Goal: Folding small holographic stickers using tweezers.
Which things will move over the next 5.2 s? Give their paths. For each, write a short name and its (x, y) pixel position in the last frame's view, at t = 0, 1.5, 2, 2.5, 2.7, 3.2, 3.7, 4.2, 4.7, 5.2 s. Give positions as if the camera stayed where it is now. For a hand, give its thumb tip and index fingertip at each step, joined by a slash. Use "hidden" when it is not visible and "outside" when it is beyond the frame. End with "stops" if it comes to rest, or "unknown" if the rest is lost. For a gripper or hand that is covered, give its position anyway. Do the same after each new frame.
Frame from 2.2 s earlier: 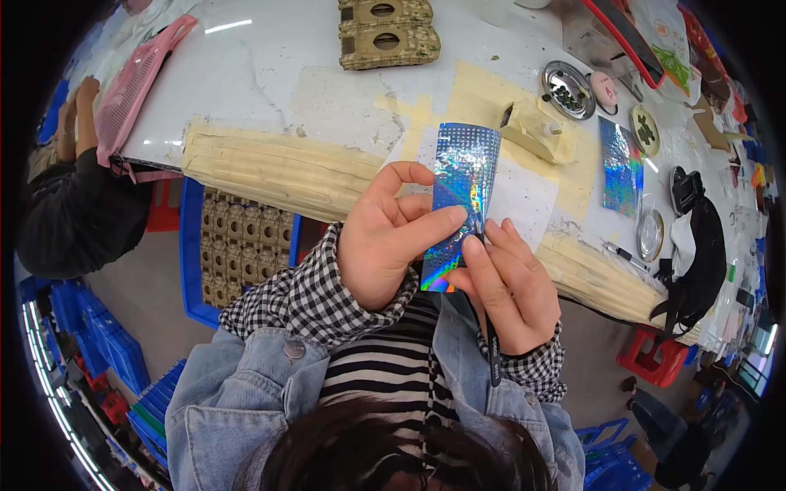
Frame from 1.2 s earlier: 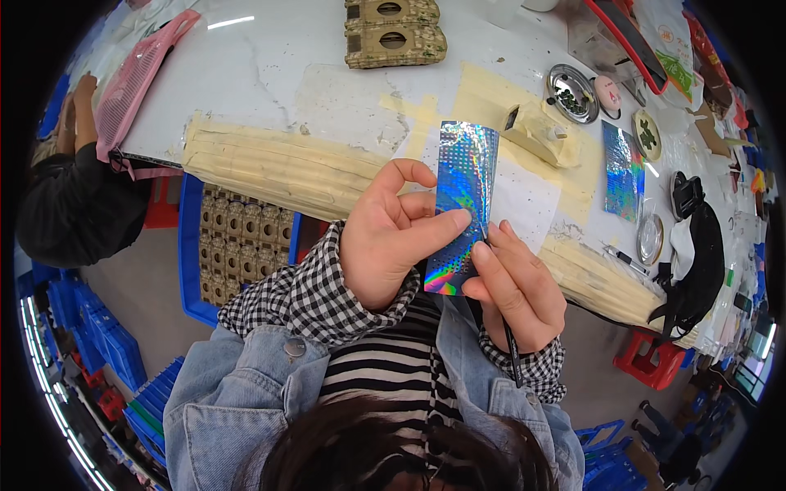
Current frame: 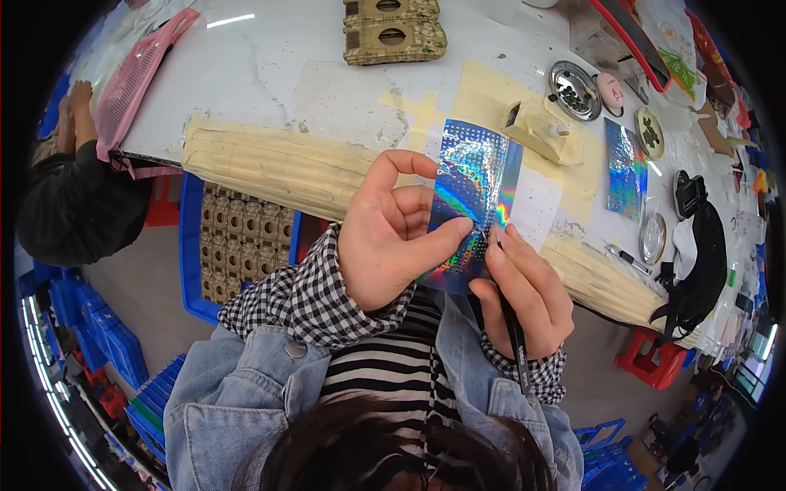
black tweezers: (510, 317) (528, 298) (525, 302) (526, 297) stops
right hand: (467, 280)/(489, 247) (489, 266)/(497, 236) (485, 268)/(498, 235) (483, 263)/(494, 229) stops

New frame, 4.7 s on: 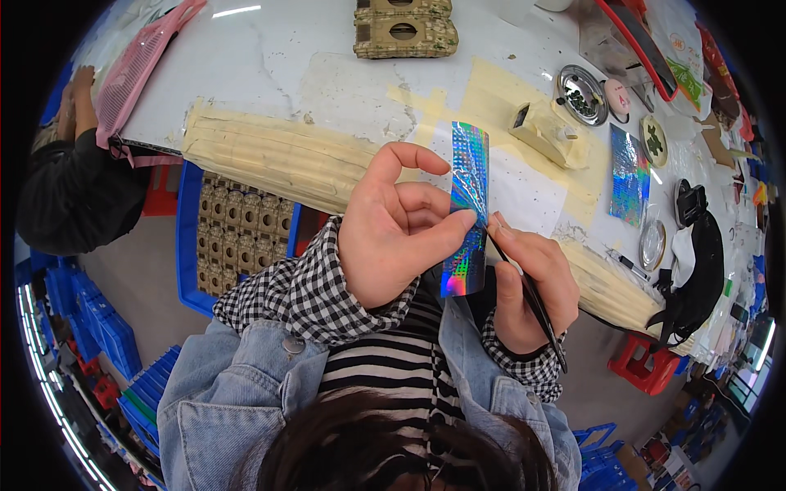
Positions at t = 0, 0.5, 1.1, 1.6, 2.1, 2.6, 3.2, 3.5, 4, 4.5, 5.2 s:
blue holographic sticker sheet: (469, 203) (467, 204) (475, 201) (497, 207) (523, 212) (513, 210) (520, 216) (508, 216) (497, 216) (489, 218) (487, 218)
black tweezers: (533, 295) (531, 295) (524, 309) (563, 314) (577, 283) (551, 320) (539, 335) (530, 333) stops
left hand: (464, 222)/(438, 169) (464, 222)/(438, 169) (467, 216)/(439, 170) (469, 215)/(451, 167) (490, 243)/(477, 179) (492, 238)/(470, 177) (500, 240)/(477, 177) (495, 243)/(474, 178) (492, 240)/(472, 178) stops
right hand: (490, 259)/(499, 230) (490, 260)/(497, 233) (479, 272)/(495, 240) (553, 326)/(548, 255) (533, 249)/(574, 252) (503, 326)/(555, 262) (485, 338)/(528, 290) (472, 321)/(511, 291) (469, 320)/(505, 290) stops

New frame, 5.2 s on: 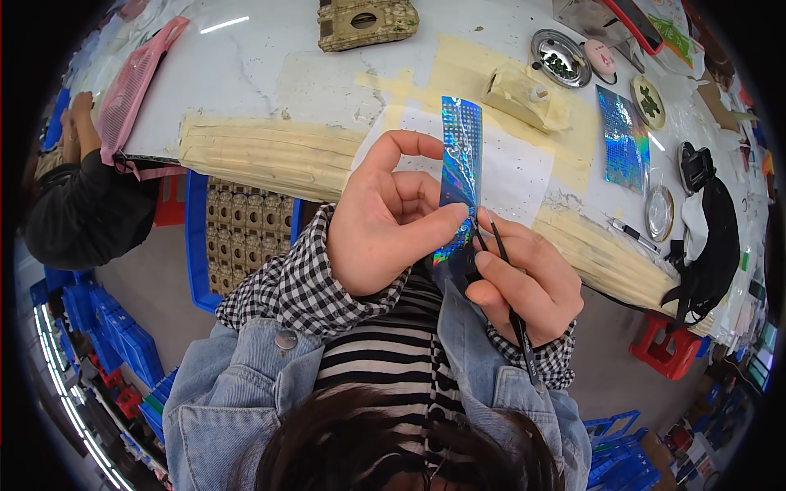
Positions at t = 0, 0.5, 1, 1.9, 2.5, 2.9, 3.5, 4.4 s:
blue holographic sticker sheet: (459, 188) (459, 186) (456, 187) (476, 183) (469, 180) (464, 176) (459, 176) (456, 176)
black tweezers: (512, 307) (510, 306) (510, 304) (532, 298) (538, 288) (539, 286) (547, 263) (544, 261)
right hand: (450, 293)/(482, 260) (449, 299)/(480, 262) (448, 294)/(479, 260) (475, 296)/(509, 239) (480, 281)/(505, 228) (481, 273)/(509, 223) (505, 247)/(503, 215) (503, 244)/(501, 212)

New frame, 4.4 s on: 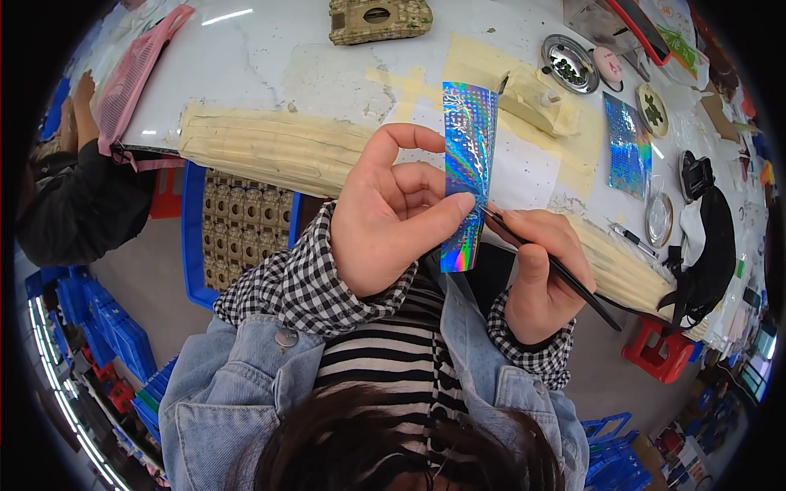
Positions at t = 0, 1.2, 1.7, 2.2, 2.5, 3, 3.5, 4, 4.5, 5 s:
blue holographic sticker sheet: (468, 177) (466, 180) (466, 183) (403, 123) (381, 118) (377, 117) (375, 118) (429, 141) (424, 151) (430, 155)
black tweezers: (553, 264) (508, 307) (511, 308) (520, 272) (503, 262) (505, 261) (518, 260) (494, 283) (482, 284) (491, 279)
left hand: (465, 205)/(441, 147) (463, 203)/(439, 149) (463, 203)/(439, 152) (378, 134)/(352, 100) (351, 130)/(330, 99) (347, 129)/(327, 99) (346, 129)/(329, 99) (415, 176)/(390, 121) (416, 187)/(397, 127) (423, 187)/(402, 128)
right hand: (513, 246)/(512, 214) (462, 270)/(481, 231) (462, 273)/(481, 234) (482, 230)/(502, 203) (477, 214)/(490, 190) (480, 219)/(493, 199) (477, 224)/(497, 195) (439, 246)/(457, 204) (430, 245)/(446, 201) (438, 246)/(459, 202)

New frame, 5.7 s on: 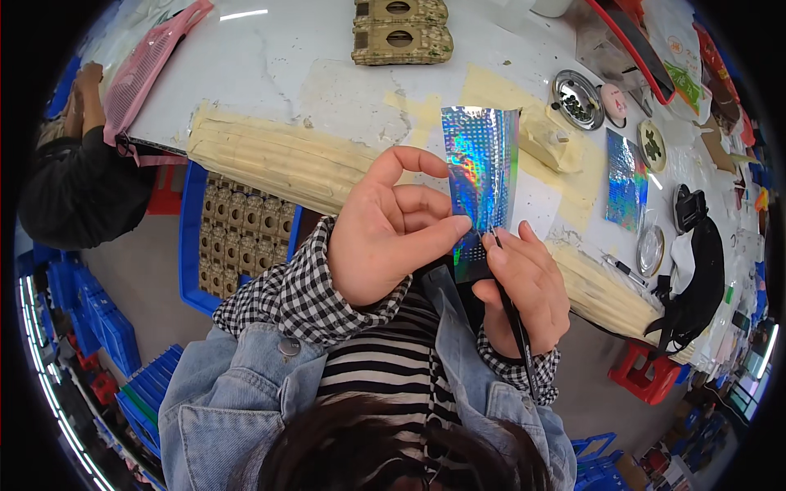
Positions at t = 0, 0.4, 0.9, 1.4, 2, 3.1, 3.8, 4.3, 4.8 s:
blue holographic sticker sheet: (480, 193) (474, 197) (466, 197) (462, 198) (459, 204) (456, 202) (453, 204) (371, 130) (367, 134)
black tweezers: (513, 317) (513, 317) (511, 315) (510, 319) (501, 322) (488, 319) (491, 319) (483, 284) (469, 271)
right hand: (466, 282)/(489, 248) (464, 281)/(487, 246) (462, 277)/(484, 241) (461, 281)/(485, 242) (457, 283)/(480, 249) (447, 287)/(454, 257) (449, 287)/(455, 256) (456, 245)/(465, 214) (465, 238)/(464, 216)

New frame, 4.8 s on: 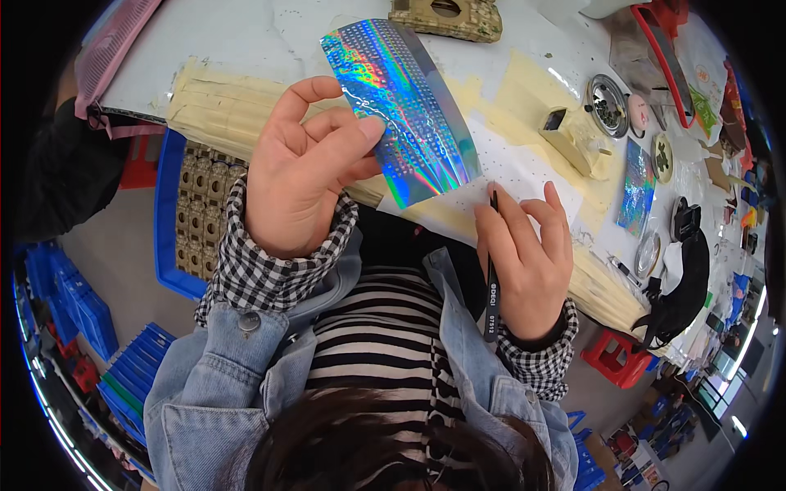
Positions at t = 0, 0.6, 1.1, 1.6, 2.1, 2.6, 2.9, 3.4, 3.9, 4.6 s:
blue holographic sticker sheet: (405, 112) (477, 149) (508, 180) (523, 187) (512, 189) (505, 190) (505, 191) (507, 189) (505, 187) (499, 187)
black tweezers: (493, 268) (556, 329) (534, 318) (531, 314) (523, 313) (522, 311) (524, 311) (523, 313) (520, 310) (506, 308)
left hand: (366, 122)/(347, 85) (447, 183)/(425, 116) (475, 212)/(462, 138) (486, 215)/(469, 144) (492, 217)/(467, 144) (488, 216)/(464, 146) (490, 218)/(463, 150) (488, 219)/(466, 153) (486, 216)/(465, 154) (482, 214)/(457, 152)
right hand: (489, 233)/(492, 211) (519, 267)/(536, 259) (498, 265)/(518, 252) (497, 268)/(514, 256) (489, 265)/(510, 247) (490, 261)/(507, 241) (491, 259)/(507, 239) (488, 264)/(509, 240) (480, 267)/(504, 237) (467, 267)/(484, 237)

